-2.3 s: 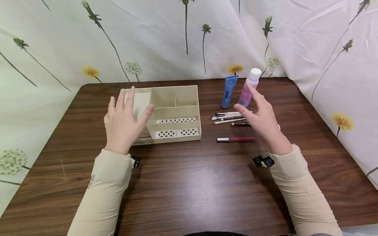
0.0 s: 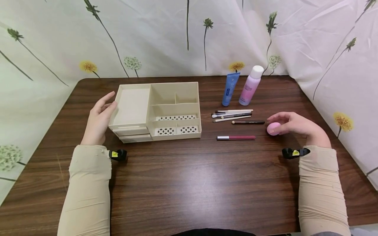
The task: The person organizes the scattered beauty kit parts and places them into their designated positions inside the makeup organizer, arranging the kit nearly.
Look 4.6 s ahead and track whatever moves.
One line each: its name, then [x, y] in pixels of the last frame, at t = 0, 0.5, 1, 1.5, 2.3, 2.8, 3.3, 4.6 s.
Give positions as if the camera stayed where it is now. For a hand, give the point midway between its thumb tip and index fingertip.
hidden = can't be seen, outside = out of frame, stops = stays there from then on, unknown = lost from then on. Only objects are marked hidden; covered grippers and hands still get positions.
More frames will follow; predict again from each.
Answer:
pink makeup sponge: [273, 128] [272, 128] [270, 123] [263, 116] [244, 113] [230, 119] [216, 121] [178, 120]
right hand: [262, 126] [263, 129] [260, 122] [252, 116] [234, 112] [220, 119] [207, 121] [170, 119]

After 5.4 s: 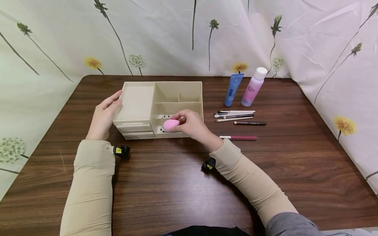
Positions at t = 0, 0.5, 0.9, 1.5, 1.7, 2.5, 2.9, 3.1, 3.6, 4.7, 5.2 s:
red makeup pencil with silver cap: [238, 138] [238, 138] [238, 138] [238, 138] [238, 138] [238, 138] [238, 138] [238, 138] [239, 138] [233, 131] [220, 122]
right hand: [162, 125] [162, 126] [162, 126] [169, 125] [173, 124] [197, 124] [210, 125] [216, 125] [223, 136] [221, 132] [207, 125]

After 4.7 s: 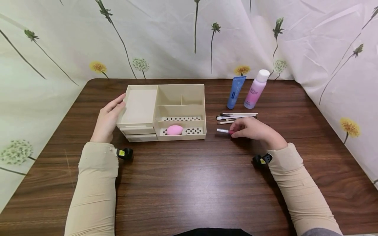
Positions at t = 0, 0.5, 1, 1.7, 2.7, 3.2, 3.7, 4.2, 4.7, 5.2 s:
red makeup pencil with silver cap: [234, 133] [221, 125] [204, 118] [190, 111] [179, 113] [180, 115] [181, 116] [180, 118] stops
right hand: [223, 135] [209, 127] [194, 120] [179, 112] [168, 114] [170, 116] [171, 117] [171, 117] [173, 113] [181, 103]

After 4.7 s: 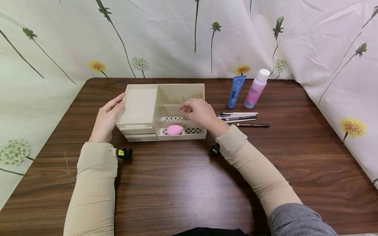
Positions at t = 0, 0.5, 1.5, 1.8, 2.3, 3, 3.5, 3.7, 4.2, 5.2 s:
blue cosmetic tube: [236, 92] [236, 92] [236, 92] [236, 92] [236, 92] [236, 92] [235, 90] [236, 91] [236, 92] [228, 88]
right hand: [173, 112] [181, 103] [198, 93] [207, 85] [223, 75] [234, 76] [232, 78] [232, 79] [230, 84] [222, 81]

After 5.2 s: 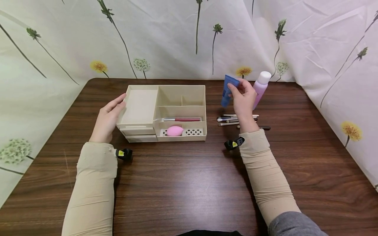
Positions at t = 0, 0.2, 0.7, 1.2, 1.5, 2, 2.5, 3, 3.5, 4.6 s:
blue cosmetic tube: [229, 91] [227, 89] [224, 84] [207, 79] [194, 80] [179, 83] [175, 88] [173, 93] stops
right hand: [223, 83] [223, 80] [222, 76] [204, 71] [189, 72] [174, 74] [168, 77] [165, 82] [164, 87] [169, 81]

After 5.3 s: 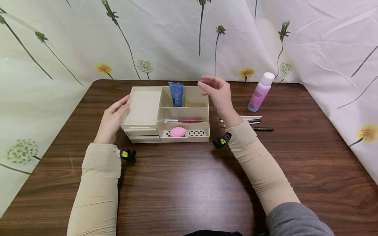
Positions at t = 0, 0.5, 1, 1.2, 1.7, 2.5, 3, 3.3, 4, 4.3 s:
right hand: [192, 81] [205, 85] [215, 85] [221, 82] [236, 77] [261, 73] [262, 75] [261, 77] [260, 79] [259, 80]

